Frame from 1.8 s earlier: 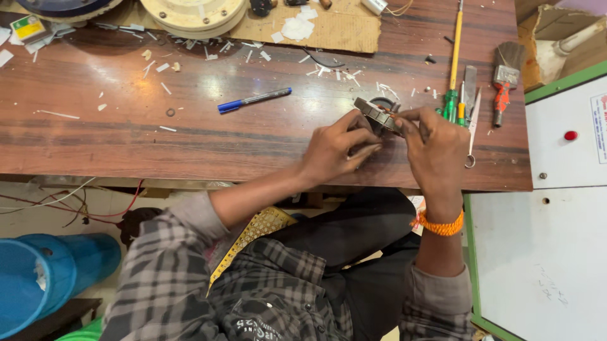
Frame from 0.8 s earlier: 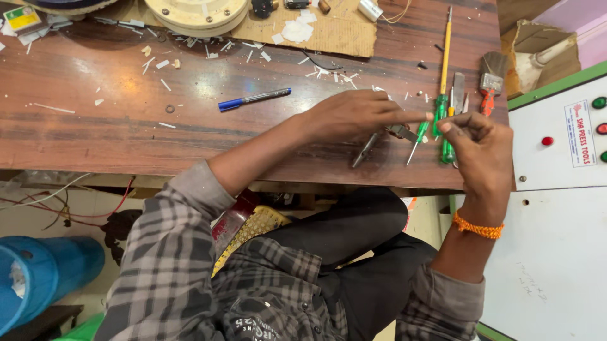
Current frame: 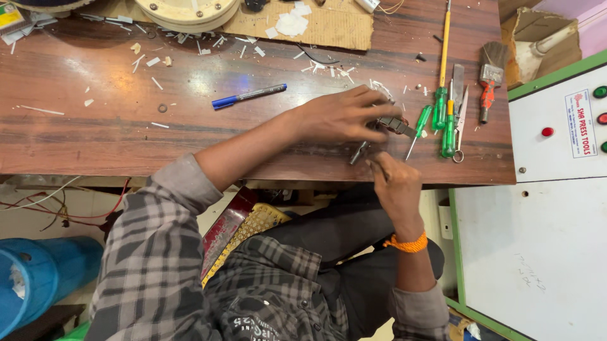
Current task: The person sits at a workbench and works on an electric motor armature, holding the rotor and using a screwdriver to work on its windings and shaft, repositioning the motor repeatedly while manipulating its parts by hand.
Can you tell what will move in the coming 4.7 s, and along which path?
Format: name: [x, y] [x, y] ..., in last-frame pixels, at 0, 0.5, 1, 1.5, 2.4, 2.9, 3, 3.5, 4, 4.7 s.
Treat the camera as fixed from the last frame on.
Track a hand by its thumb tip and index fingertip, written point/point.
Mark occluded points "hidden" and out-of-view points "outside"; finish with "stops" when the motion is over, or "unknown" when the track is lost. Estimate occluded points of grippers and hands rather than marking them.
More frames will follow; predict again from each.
motor armature with copper windings and shaft: [389, 124] [377, 114] [387, 117] [393, 123] [389, 119] [380, 114] [381, 114] [386, 113] [391, 123] [389, 124]
left hand: [365, 140]/[383, 137] [367, 143]/[365, 135] [382, 128]/[379, 131] [391, 134]/[422, 102] [370, 151]/[384, 147] [375, 138]/[372, 135] [373, 135]/[371, 138] [379, 126]/[372, 123] [374, 124]/[423, 98] [376, 136]/[403, 141]
right hand: [370, 161]/[375, 160] [399, 120]/[403, 117] [417, 101]/[421, 98] [469, 113]/[469, 113] [385, 183]/[386, 177] [399, 107]/[400, 105] [398, 104]/[401, 102] [423, 98]/[430, 95] [447, 121]/[444, 120] [387, 165]/[384, 162]

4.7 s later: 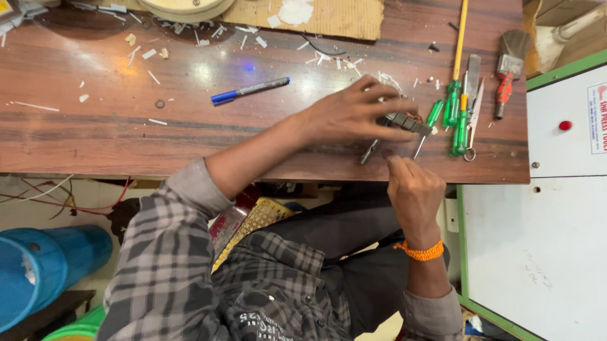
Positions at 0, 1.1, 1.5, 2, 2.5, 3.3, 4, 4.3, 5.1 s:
motor armature with copper windings and shaft: [398, 119] [392, 108] [392, 108] [400, 118] [396, 114] [390, 106] [396, 109] [401, 120] [388, 126]
left hand: [383, 131]/[412, 137] [382, 139]/[375, 133] [383, 118]/[377, 114] [392, 124]/[434, 105] [388, 123]/[425, 91] [379, 139]/[381, 131] [389, 123]/[386, 120] [389, 116]/[444, 95] [374, 136]/[397, 111]
right hand: [395, 161]/[391, 158] [414, 96]/[415, 93] [420, 89]/[423, 85] [472, 108]/[468, 109] [393, 157]/[391, 149] [415, 123]/[420, 120] [430, 99]/[431, 98] [445, 120]/[443, 118] [356, 174]/[355, 165]

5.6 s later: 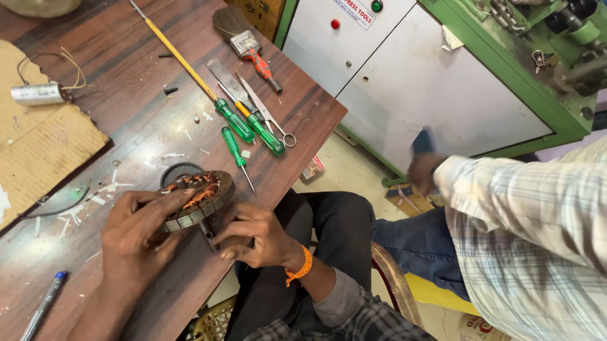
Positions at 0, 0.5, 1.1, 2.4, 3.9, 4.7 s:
motor armature with copper windings and shaft: [196, 203] [184, 206] [197, 187] [187, 185] [188, 173] [184, 175]
left hand: [185, 231]/[186, 191] [174, 227]/[170, 192] [195, 211]/[181, 183] [187, 207]/[146, 155] [179, 197]/[168, 163] [172, 201]/[162, 169]
right hand: [218, 256]/[219, 240] [205, 237]/[214, 230] [216, 216]/[224, 211] [213, 210]/[218, 205] [324, 254]/[328, 242] [222, 223]/[210, 197]

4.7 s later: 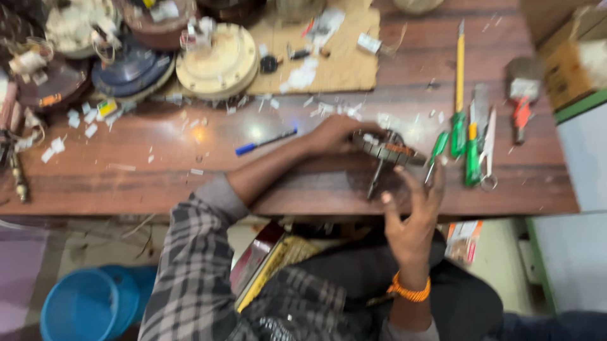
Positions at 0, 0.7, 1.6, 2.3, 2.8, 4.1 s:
short green-handled screwdriver: [436, 153] [436, 153] [440, 155] [431, 210] [429, 191] [443, 196]
left hand: [366, 158]/[382, 134] [355, 157]/[370, 134] [368, 179]/[389, 142] [381, 175]/[389, 144] [385, 171]/[392, 151] [391, 173]/[397, 150]
right hand: [384, 195]/[398, 171] [401, 193]/[400, 185] [435, 160]/[456, 137] [426, 209]/[442, 203] [419, 181]/[435, 179] [447, 191]/[458, 190]

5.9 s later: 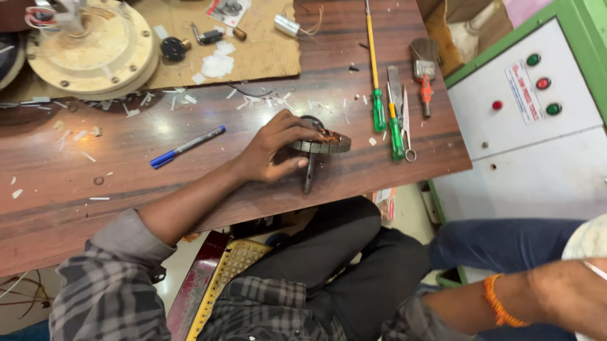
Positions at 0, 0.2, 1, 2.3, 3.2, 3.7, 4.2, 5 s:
short green-handled screwdriver: hidden [584, 297] [435, 220] [359, 142] [341, 85] stops
left hand: [303, 164]/[315, 136] [305, 163]/[311, 118] [282, 151]/[305, 130] [211, 77]/[233, 51] [225, 80]/[243, 52] [272, 95]/[262, 55] [243, 90]/[243, 40] [274, 168]/[288, 134]

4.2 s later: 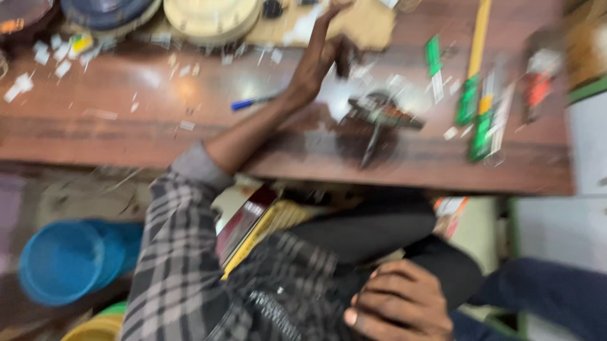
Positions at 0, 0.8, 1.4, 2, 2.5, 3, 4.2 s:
left hand: [330, 51]/[342, 2] [340, 130]/[362, 104] [344, 153]/[359, 121] [359, 146]/[374, 136] [237, 36]/outside [356, 162]/[388, 153] [378, 147]/[379, 136]
right hand: [357, 328]/[350, 314] [396, 148]/[403, 141] [399, 152]/[398, 151] [391, 148]/[393, 147] [533, 204]/[515, 177] [380, 163]/[389, 156] [400, 132]/[408, 127]

